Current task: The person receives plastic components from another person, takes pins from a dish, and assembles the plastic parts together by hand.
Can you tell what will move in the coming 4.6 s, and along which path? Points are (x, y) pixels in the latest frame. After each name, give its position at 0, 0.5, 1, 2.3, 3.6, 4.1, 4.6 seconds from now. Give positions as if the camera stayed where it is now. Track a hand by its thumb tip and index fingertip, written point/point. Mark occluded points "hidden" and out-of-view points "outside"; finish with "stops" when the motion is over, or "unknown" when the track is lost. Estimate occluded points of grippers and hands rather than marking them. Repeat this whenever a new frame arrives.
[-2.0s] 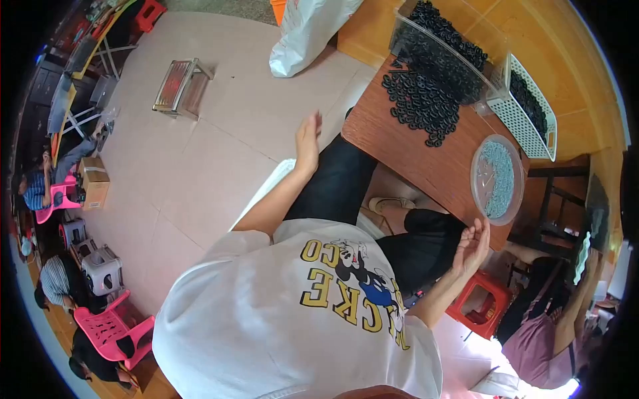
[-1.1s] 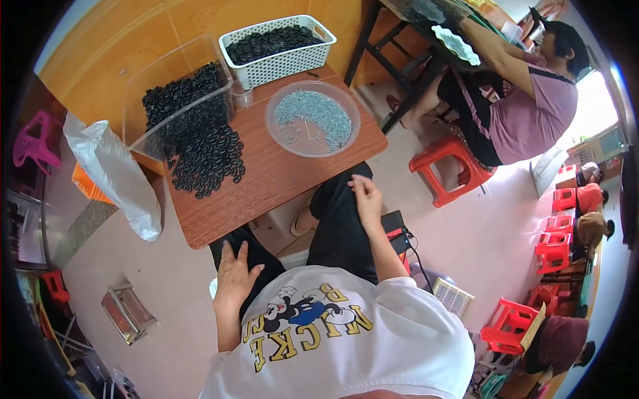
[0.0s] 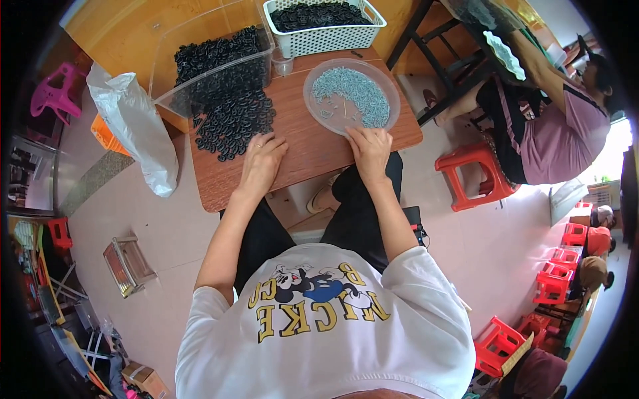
handful of black plastic parts: hidden hidden hidden (536, 88) (500, 108) (326, 126) (284, 134)
left hand: (279, 154)/(284, 144) (270, 149)/(272, 141) (306, 141)/(307, 132) (500, 71)/(512, 79) (494, 79)/(506, 86) (298, 104)/(318, 100) (253, 115)/(272, 111)
right hand: (352, 137)/(352, 127) (374, 131)/(377, 118) (394, 162)/(397, 155) (532, 122)/(525, 100) (524, 116)/(517, 96) (354, 104)/(334, 98) (314, 102)/(290, 100)

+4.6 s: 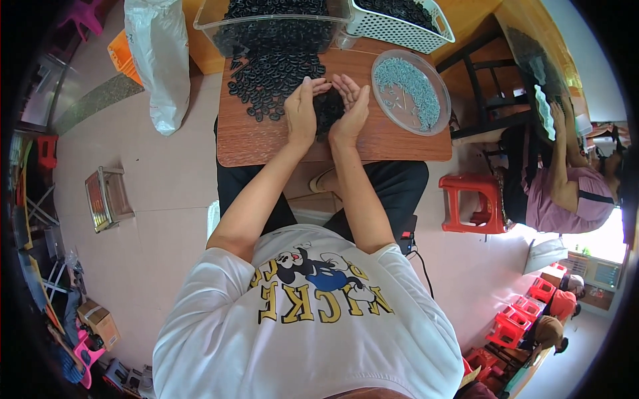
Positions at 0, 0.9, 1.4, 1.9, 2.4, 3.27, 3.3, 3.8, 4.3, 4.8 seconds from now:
small black plastic clip: hidden hidden (364, 135) (404, 162) (407, 175) (400, 156) (396, 154) (365, 146) (361, 152) (365, 162)
left hand: (305, 78)/(324, 81) (271, 117)/(271, 108) (272, 124)/(270, 113) (298, 113)/(295, 104) (411, 110)/(415, 107) (377, 125)/(382, 121) (369, 129)/(374, 126) (346, 140)/(349, 134) (350, 150)/(350, 137) (320, 146)/(320, 138)
right hand: (371, 88)/(345, 77) (360, 119)/(365, 113) (364, 138)/(367, 135) (407, 164)/(408, 160) (407, 178)/(411, 175) (402, 161)/(403, 152) (400, 157)/(400, 148) (366, 153)/(367, 139) (363, 162)/(366, 152) (365, 168)/(366, 159)

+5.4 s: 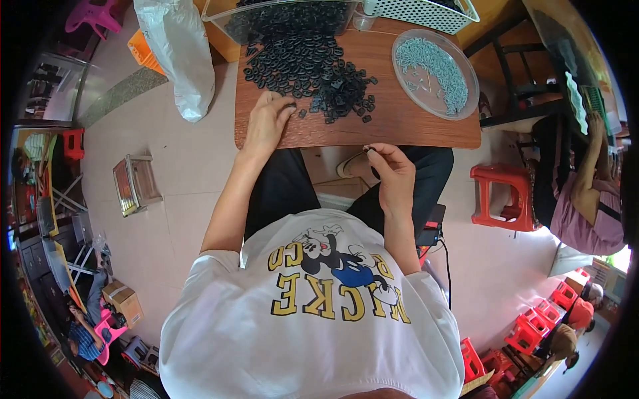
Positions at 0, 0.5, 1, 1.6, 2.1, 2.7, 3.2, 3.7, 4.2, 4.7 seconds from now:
small black plastic clip: (368, 150) (359, 128) (362, 132) (356, 137) (349, 140) (356, 147) hidden hidden hidden hidden
black oval plastic piece: (292, 105) (343, 120) (348, 126) (350, 134) (347, 139) (354, 145) hidden hidden hidden hidden
small black plastic clip: hidden hidden hidden hidden (367, 118) (367, 118) (367, 118) (367, 116) (381, 130) (425, 178)
left hand: (290, 110)/(289, 99) (334, 123)/(344, 111) (339, 131)/(346, 117) (344, 137)/(352, 125) (341, 151)/(344, 132) (344, 156)/(350, 140) (304, 143)/(304, 126) (305, 155)/(311, 146) (362, 120)/(368, 113) (409, 112)/(408, 105)
right hand: (371, 154)/(372, 145) (361, 135)/(360, 123) (364, 137)/(364, 128) (354, 144)/(358, 123) (350, 150)/(351, 130) (354, 153)/(358, 137) (400, 65)/(399, 53) (377, 117)/(380, 111) (372, 136)/(376, 134) (418, 178)/(418, 175)

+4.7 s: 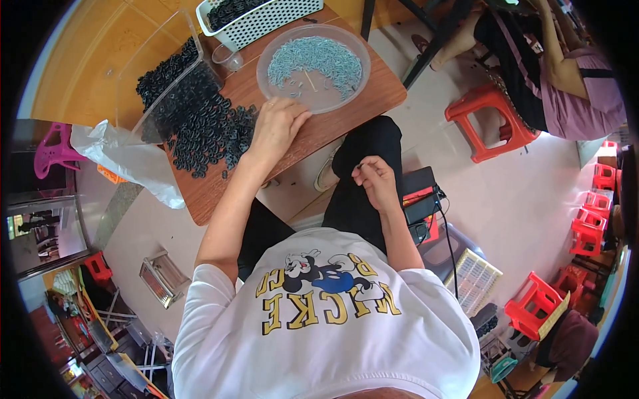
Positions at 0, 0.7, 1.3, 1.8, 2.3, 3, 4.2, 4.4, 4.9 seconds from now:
small black plastic clip: (357, 167) (350, 169) (352, 169) (350, 169) (308, 148) (251, 169) (260, 176) (260, 180) (256, 186)
left hand: (307, 117)/(304, 110) (315, 94)/(318, 89) (330, 95)/(331, 93) (318, 88)/(317, 85) (278, 126)/(283, 121) (262, 161)/(264, 145) (215, 178)/(213, 175) (194, 181)/(191, 177) (199, 178)/(195, 175)
right hand: (363, 166)/(362, 163) (357, 169)/(352, 163) (356, 169)/(351, 164) (355, 167)/(351, 163) (323, 145)/(318, 138) (279, 161)/(275, 153) (288, 166)/(285, 159) (287, 170)/(284, 163) (281, 178)/(278, 172)

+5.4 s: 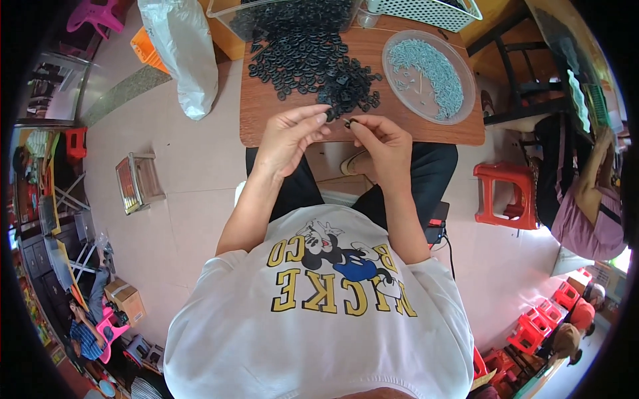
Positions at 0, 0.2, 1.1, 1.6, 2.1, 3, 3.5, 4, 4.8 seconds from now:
small black plastic clip: (349, 123) (352, 121) (348, 127) (347, 127) (346, 130) (346, 135) (351, 137) hidden hidden
black oval plastic piece: (329, 114) (338, 113) (336, 123) (343, 127) (344, 130) (343, 135) (350, 136) hidden hidden
left hand: (317, 117)/(323, 107) (328, 118)/(334, 109) (329, 124)/(334, 108) (336, 129)/(344, 118) (335, 130)/(341, 120) (339, 147)/(341, 130) (333, 138)/(332, 111) (309, 136)/(313, 122) (284, 136)/(287, 130)
right hand: (355, 127)/(353, 120) (357, 127)/(356, 118) (354, 131)/(352, 125) (353, 133)/(352, 122) (349, 140)/(348, 117) (348, 145)/(348, 128) (359, 139)/(355, 127) (460, 41)/(462, 34) (311, 114)/(312, 106)

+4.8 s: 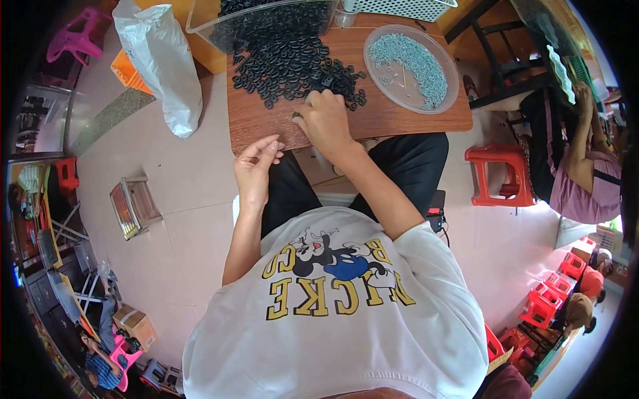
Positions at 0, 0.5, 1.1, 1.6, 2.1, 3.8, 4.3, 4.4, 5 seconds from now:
small black plastic clip: (297, 116) (339, 141) (384, 172) (390, 171) (418, 145) (395, 128) (370, 124) (373, 122) (343, 128)
left hand: (275, 144)/(278, 137) (301, 112)/(304, 103) (409, 81)/(405, 79) (402, 77)/(402, 77) (405, 77)/(407, 77) (379, 126)/(379, 118) (356, 120)/(355, 112) (313, 112)/(310, 106) (271, 113)/(265, 108)
right hand: (300, 118)/(300, 110) (291, 110)/(292, 110) (376, 178)/(377, 171) (384, 175)/(385, 169) (412, 148)/(412, 139) (390, 135)/(392, 126) (374, 129)/(374, 122) (375, 126)/(375, 119) (350, 130)/(347, 123)

